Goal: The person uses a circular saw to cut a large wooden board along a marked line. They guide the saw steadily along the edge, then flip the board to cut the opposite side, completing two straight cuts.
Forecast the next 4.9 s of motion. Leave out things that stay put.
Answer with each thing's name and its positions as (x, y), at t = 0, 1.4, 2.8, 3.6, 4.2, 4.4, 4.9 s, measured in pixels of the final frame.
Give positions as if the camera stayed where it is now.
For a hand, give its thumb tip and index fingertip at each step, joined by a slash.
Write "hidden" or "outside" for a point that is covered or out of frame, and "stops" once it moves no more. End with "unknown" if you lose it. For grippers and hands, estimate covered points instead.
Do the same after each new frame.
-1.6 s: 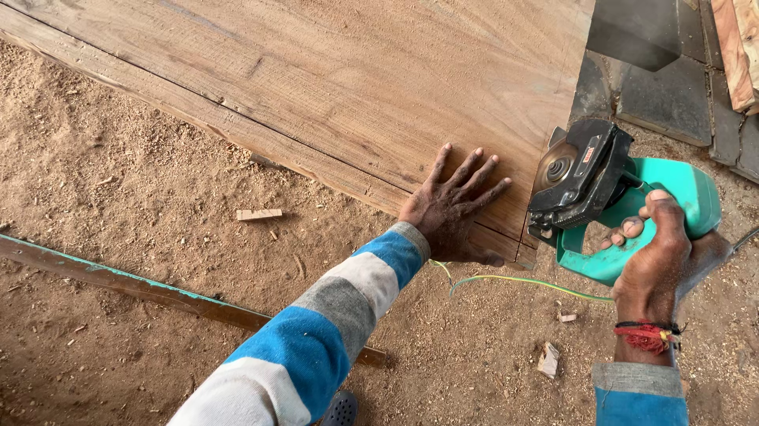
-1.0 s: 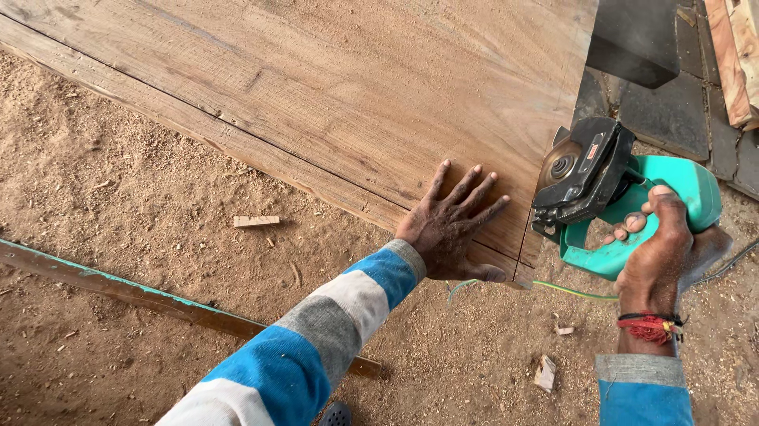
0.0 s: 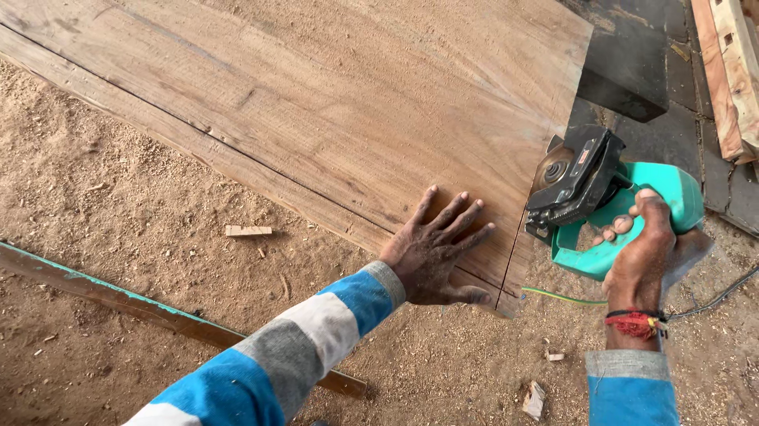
teal and black circular saw: (611, 201) (591, 134) (596, 98) (601, 83) (603, 69) (603, 64) (606, 53)
left hand: (486, 304)/(490, 222) (485, 163)/(472, 103) (484, 157)/(467, 93) stops
right hand: (648, 192)/(650, 213) (622, 129)/(615, 146) (629, 86)/(620, 104) (635, 68)/(626, 90) (635, 52)/(629, 73) (633, 49)/(628, 68) (638, 38)/(637, 61)

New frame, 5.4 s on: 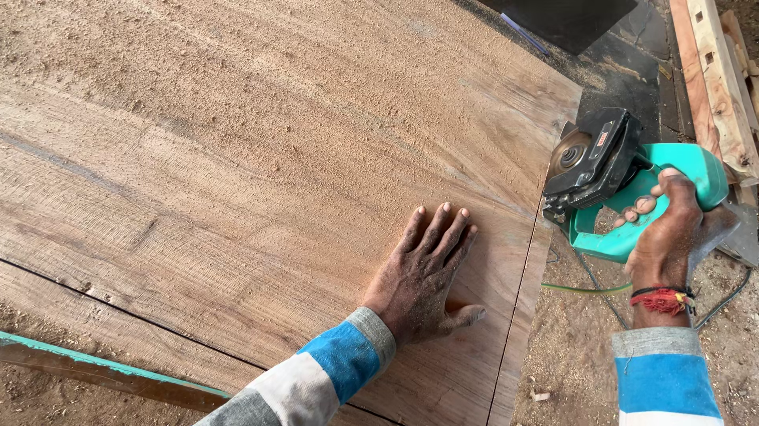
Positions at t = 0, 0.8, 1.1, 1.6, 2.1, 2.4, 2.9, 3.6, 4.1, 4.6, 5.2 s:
teal and black circular saw: (631, 180) (632, 165) (648, 161) (654, 148) (656, 135) (654, 131) (650, 122) (653, 97) (645, 91) (647, 83) (638, 71)
left hand: (484, 312)/(471, 225) (486, 267)/(480, 196) (527, 175)/(517, 110) (525, 174)/(518, 107) (524, 170)/(518, 105) (522, 171)/(515, 104) (517, 178)/(512, 106) (516, 178)/(509, 102) (512, 180)/(504, 105) (512, 184)/(506, 106) (507, 183)/(500, 108)
right hand: (669, 172)/(661, 191) (673, 158)/(667, 177) (691, 153)/(684, 172) (700, 137)/(687, 158) (699, 124)/(687, 145) (696, 119)/(684, 140) (691, 108)/(682, 130) (691, 83)/(683, 105) (686, 76)/(677, 93) (688, 68)/(677, 85) (678, 56)/(668, 70)

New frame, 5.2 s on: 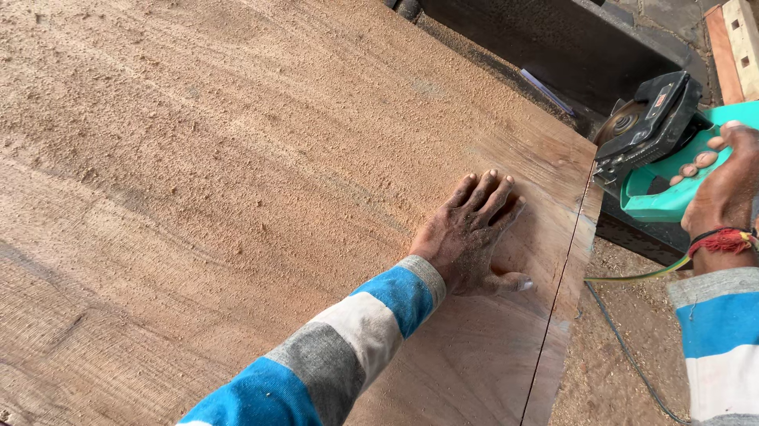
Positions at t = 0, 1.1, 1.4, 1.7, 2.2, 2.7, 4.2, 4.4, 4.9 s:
teal and black circular saw: (681, 144) (736, 188) (754, 224) outside (696, 141) (735, 164) (667, 281) stops
large wooden board: (261, 256) (261, 256) (261, 256) (261, 256) (261, 256) (261, 256) (315, 403) outside (295, 417)
left hand: (527, 287)/(517, 198) (527, 288)/(520, 207) (526, 289)/(519, 214) (516, 291)/(512, 218) (517, 282)/(508, 210) (515, 252)/(492, 200) outside outside outside
right hand: (731, 132)/(719, 145) (731, 184)/(736, 191) (725, 208)/(718, 217) (718, 184)/(703, 199) (707, 155)/(693, 155) (687, 192)/(671, 177) (521, 360)/(544, 330) outside/(530, 409) outside

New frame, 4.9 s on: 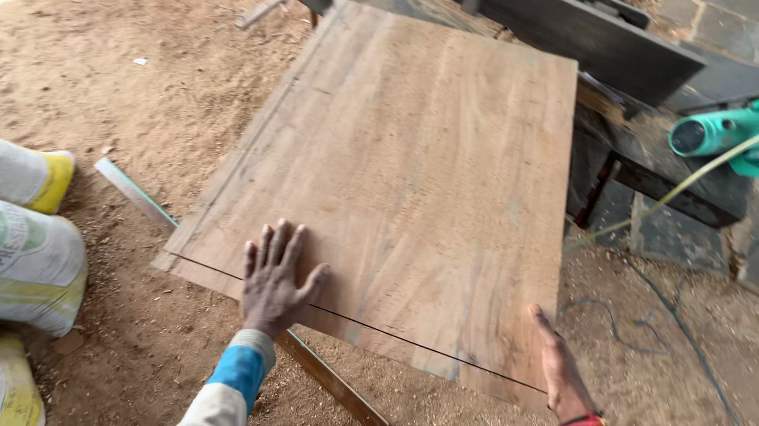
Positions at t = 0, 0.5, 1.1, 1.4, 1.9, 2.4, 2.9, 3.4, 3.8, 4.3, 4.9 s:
teal and black circular saw: (733, 133) (733, 133) (733, 133) (733, 133) (733, 133) (733, 133) (733, 133) (733, 133) (733, 133) (746, 100) outside
large wooden board: (403, 189) (396, 169) (388, 178) (381, 190) (395, 163) (409, 171) (413, 164) (344, 158) (352, 155) stops
left hand: (328, 270)/(299, 225) (318, 257)/(294, 215) (270, 203)/(270, 168) (246, 135)/(230, 101) (319, 263)/(318, 226) (303, 220)/(311, 203) (325, 229)/(324, 187) (467, 250)/(472, 193) (514, 209)/(515, 154) (522, 205)/(526, 155) (514, 210)/(519, 162)
right hand: (537, 314)/(533, 308) (526, 311)/(524, 311) (456, 323)/(457, 329) (377, 312)/(369, 306) (399, 305)/(387, 293) (405, 331)/(409, 330) (361, 348)/(325, 355) (616, 320)/(586, 304) (737, 181)/(696, 166) outside outside

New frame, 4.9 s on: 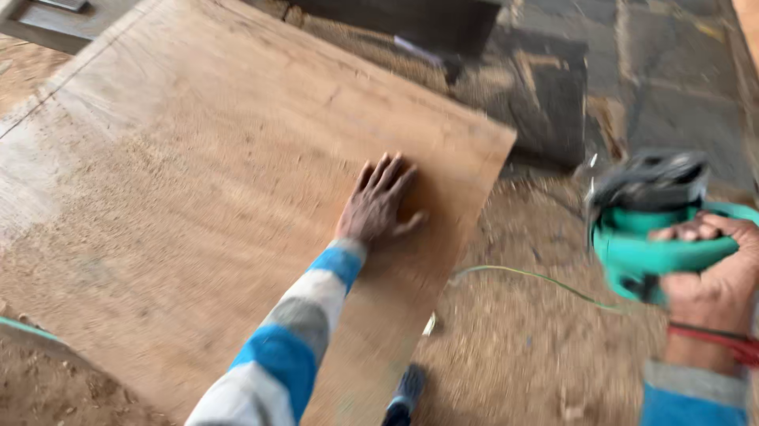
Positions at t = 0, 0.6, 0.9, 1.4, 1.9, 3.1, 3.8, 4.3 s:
teal and black circular saw: (664, 227) outside outside outside outside outside outside outside
left hand: (424, 215)/(412, 163) outside/(327, 386) outside/(344, 386) outside/(392, 375) outside/(408, 371) (368, 424)/(407, 368) outside/(406, 367) outside/(401, 365)
right hand: (710, 225)/(715, 236) outside outside outside outside outside outside outside

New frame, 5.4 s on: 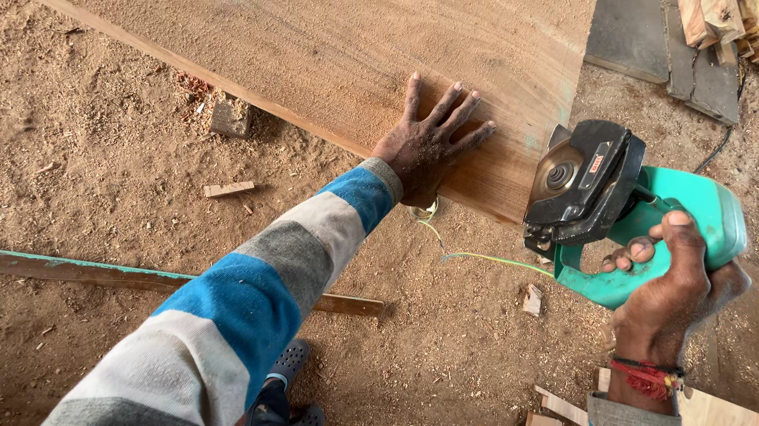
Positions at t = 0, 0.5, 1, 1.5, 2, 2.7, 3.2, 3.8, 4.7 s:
teal and black circular saw: (626, 211) (629, 189) (623, 170) (617, 159) (611, 159) (612, 136) (611, 113) (612, 83) (621, 39)
left hand: (438, 201)/(494, 126) (439, 194)/(491, 121) (425, 197)/(483, 122) (411, 205)/(477, 128) (465, 138)/(470, 86) (466, 87)/(460, 10) (463, 88)/(460, 4) (460, 86)/(457, 0) (460, 81)/outside
right hand: (675, 222)/(661, 237) (676, 196)/(665, 214) (668, 173)/(657, 190) (658, 163)/(646, 182) (658, 161)/(646, 178) (661, 140)/(643, 157) (657, 117)/(636, 138) (661, 75)/(645, 101) (666, 30)/(652, 55)

